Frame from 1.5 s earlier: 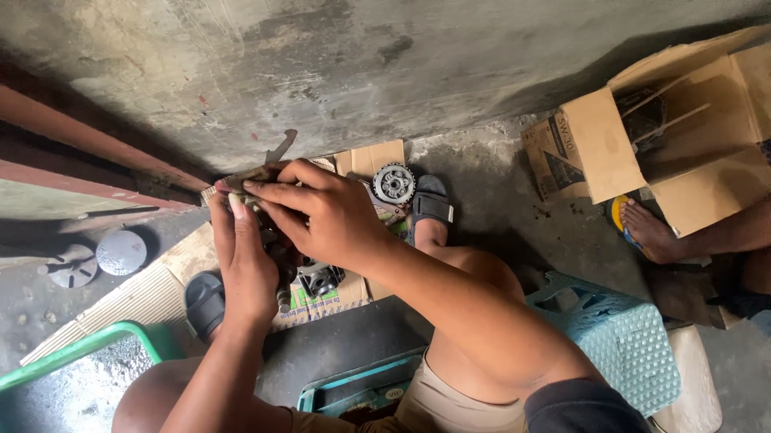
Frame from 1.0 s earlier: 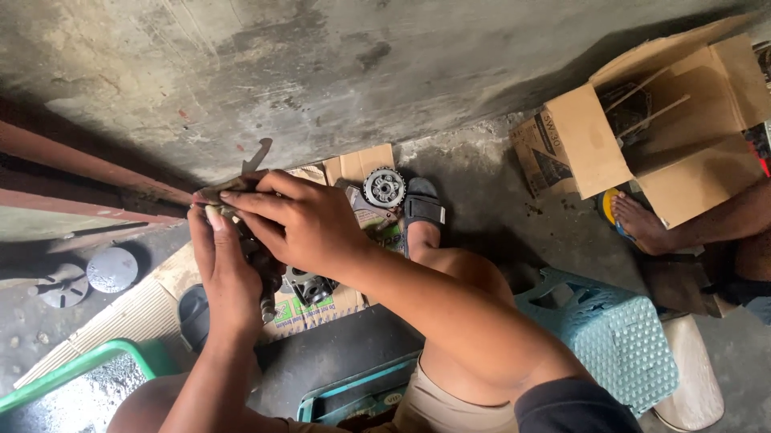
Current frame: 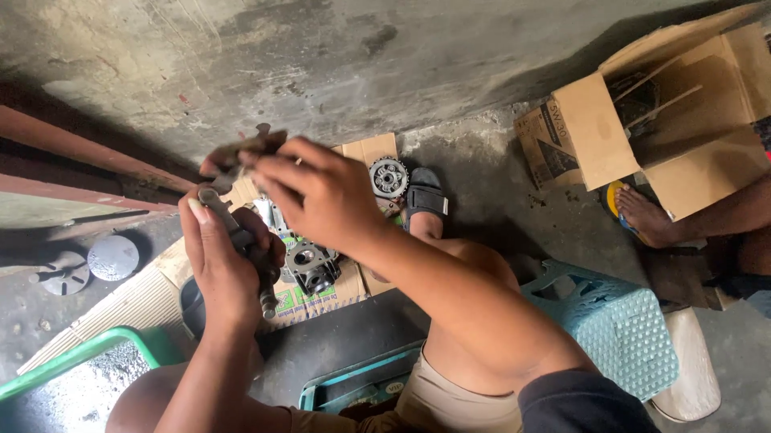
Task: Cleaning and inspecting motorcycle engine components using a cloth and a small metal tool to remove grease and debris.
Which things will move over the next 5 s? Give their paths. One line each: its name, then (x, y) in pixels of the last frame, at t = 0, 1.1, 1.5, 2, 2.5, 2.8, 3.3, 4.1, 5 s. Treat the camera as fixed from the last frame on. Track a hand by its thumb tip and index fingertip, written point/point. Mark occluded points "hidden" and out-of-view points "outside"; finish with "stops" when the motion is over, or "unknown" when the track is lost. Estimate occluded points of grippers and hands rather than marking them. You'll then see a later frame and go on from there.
stained beige and red cloth: (239, 156) (221, 183) (221, 181) (232, 175) (265, 143) (285, 118) (294, 157) (265, 139) (290, 120)
left hand: (197, 211)/(227, 187) (201, 210)/(233, 196) (202, 210)/(233, 196) (201, 207)/(235, 185) (200, 210)/(240, 191) (200, 209)/(241, 190) (211, 210)/(247, 188) stops
right hand: (258, 176)/(250, 170) (239, 204)/(227, 193) (240, 202)/(227, 192) (252, 197)/(246, 193) (279, 151)/(268, 141) (309, 115)/(300, 127) (287, 142)/(308, 170) (290, 132)/(306, 111) (320, 108)/(310, 140)

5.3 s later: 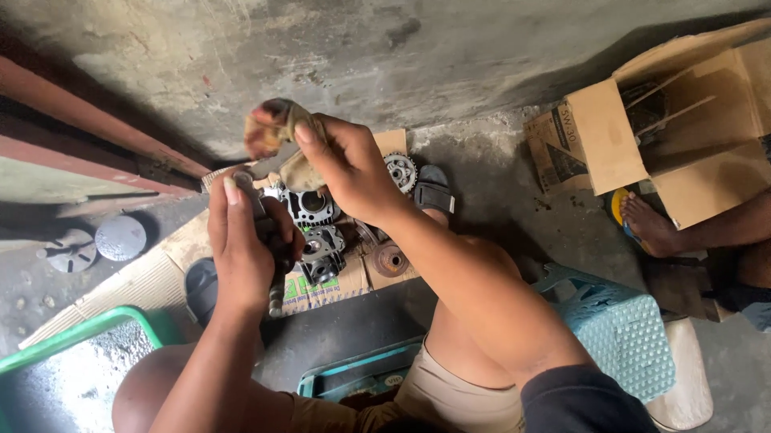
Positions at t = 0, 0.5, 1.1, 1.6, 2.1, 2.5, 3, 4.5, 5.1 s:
metal gear shift shaft with hooked arm: (257, 209) (255, 208) (262, 208) (262, 207) (256, 207) (253, 224) (255, 227) (245, 207) (255, 206)
stained beige and red cloth: (284, 137) (326, 91) (314, 100) (309, 118) (316, 92) (219, 162) (223, 158) (285, 100) (310, 96)
left hand: (227, 191)/(258, 172) (226, 189)/(260, 173) (235, 191)/(264, 172) (233, 192)/(266, 173) (226, 188)/(261, 170) (210, 192)/(242, 178) (214, 188)/(225, 157) (212, 191)/(247, 170) (224, 190)/(261, 174)
right hand: (303, 126)/(306, 163) (356, 85)/(328, 117) (333, 116)/(300, 141) (334, 111)/(310, 139) (330, 124)/(306, 138) (254, 201)/(222, 163) (252, 199)/(220, 165) (290, 137)/(271, 112) (326, 101)/(317, 108)

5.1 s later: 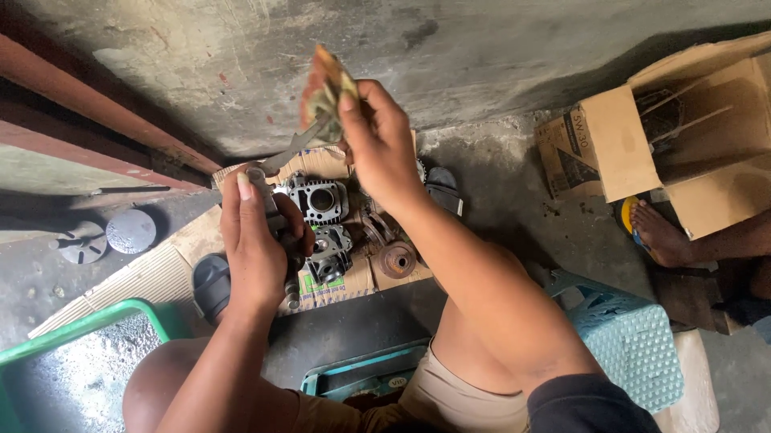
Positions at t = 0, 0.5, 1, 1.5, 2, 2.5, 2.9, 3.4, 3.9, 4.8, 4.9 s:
metal gear shift shaft with hooked arm: (269, 204) (269, 204) (275, 203) (257, 203) (265, 204) (252, 200) (267, 200) (266, 199) (286, 199) (296, 196) (288, 195)
stained beige and red cloth: (328, 96) (322, 123) (331, 105) (322, 96) (332, 77) (285, 125) (320, 97) (320, 108) (325, 128) (379, 86) (379, 97)
left hand: (239, 187)/(275, 172) (239, 188)/(275, 172) (248, 183)/(283, 171) (231, 186)/(260, 171) (236, 187)/(270, 174) (222, 181)/(254, 172) (239, 180)/(276, 168) (236, 181)/(271, 162) (259, 181)/(294, 167) (274, 179)/(295, 196) (261, 180)/(295, 172)
right hand: (343, 101)/(334, 108) (315, 125)/(331, 152) (317, 122)/(329, 132) (305, 137)/(303, 131) (327, 123)/(325, 119) (279, 175)/(268, 164) (316, 134)/(306, 123) (342, 109)/(317, 122) (329, 117)/(328, 135) (396, 73)/(388, 76) (386, 69)/(372, 89)

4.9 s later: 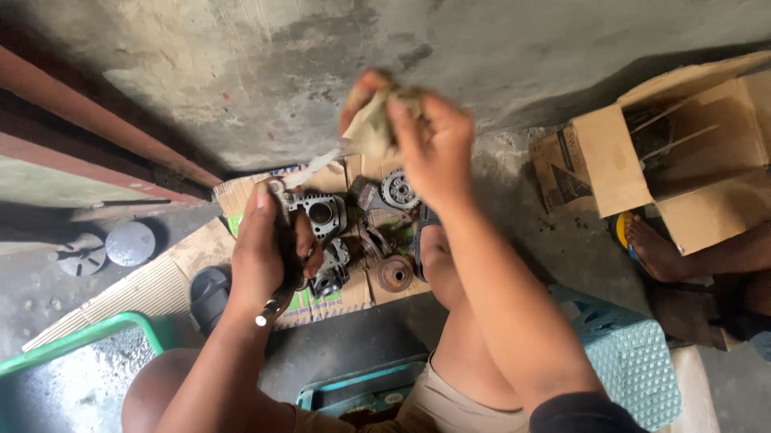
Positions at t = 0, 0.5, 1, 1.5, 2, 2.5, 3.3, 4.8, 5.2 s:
metal gear shift shaft with hooked arm: (287, 208) (275, 224) (280, 215) (289, 204) (296, 207) (281, 219) (279, 214) (283, 217) (277, 211)
stained beige and red cloth: (376, 117) (272, 182) (289, 169) (317, 154) (371, 112) (278, 176) (371, 112) (294, 184) (364, 118)
left hand: (262, 194)/(294, 186) (246, 190)/(270, 176) (251, 189)/(272, 175) (268, 191)/(296, 183) (271, 194)/(300, 193) (255, 192)/(289, 197) (259, 194)/(281, 216) (255, 189)/(291, 193) (258, 188)/(273, 210)
right hand: (383, 91)/(369, 109) (276, 198)/(273, 192) (304, 161)/(297, 151) (335, 146)/(319, 128) (378, 99)/(367, 105) (286, 186)/(281, 175) (385, 100)/(376, 100) (277, 167)/(290, 193) (369, 93)/(355, 106)

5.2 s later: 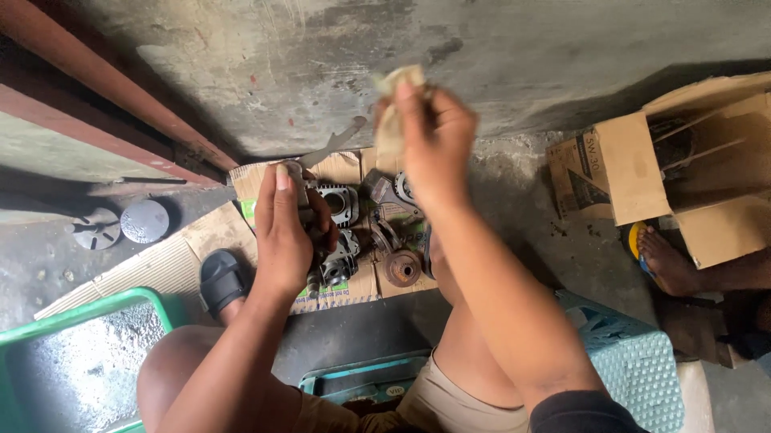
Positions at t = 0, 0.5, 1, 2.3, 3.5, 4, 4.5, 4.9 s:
metal gear shift shaft with hooked arm: (302, 197) (293, 208) (292, 201) (252, 195) (253, 213) (269, 213) (272, 219) (259, 219)
stained beige and red cloth: (395, 108) (284, 166) (305, 147) (309, 139) (331, 111) (302, 148) (389, 89) (299, 152)
left hand: (286, 173)/(298, 196) (257, 170)/(286, 176) (265, 169)/(298, 171) (230, 189)/(269, 188) (225, 192)/(261, 192) (245, 193)/(281, 193) (255, 199)/(274, 224) (234, 200)/(270, 199)
right hand: (402, 83)/(386, 96) (300, 183)/(296, 174) (317, 164)/(315, 152) (306, 126)/(325, 147) (339, 114)/(334, 112) (279, 166)/(282, 138) (380, 75)/(373, 91) (308, 179)/(290, 168)

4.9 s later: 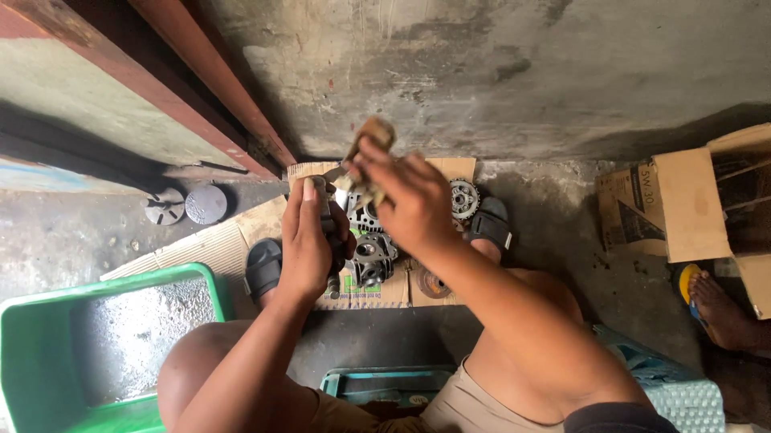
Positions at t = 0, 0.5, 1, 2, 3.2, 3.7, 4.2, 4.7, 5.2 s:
stained beige and red cloth: (369, 150) (361, 144) (356, 149) (380, 136) (417, 102) (335, 136) (337, 133) (312, 151) (387, 118)
left hand: (306, 187)/(335, 191) (292, 188)/(325, 191) (293, 191)/(324, 190) (300, 188)/(331, 190) (314, 192)/(346, 196) (295, 188)/(328, 190) (296, 186)/(327, 189) (295, 191)/(324, 196) (290, 188)/(321, 190)
right hand: (372, 176)/(361, 163) (357, 176)/(349, 161) (356, 180)/(347, 165) (405, 152)/(376, 161) (414, 112)/(422, 136) (357, 179)/(326, 158) (353, 177)/(325, 160) (341, 188)/(309, 173) (407, 130)/(393, 107)

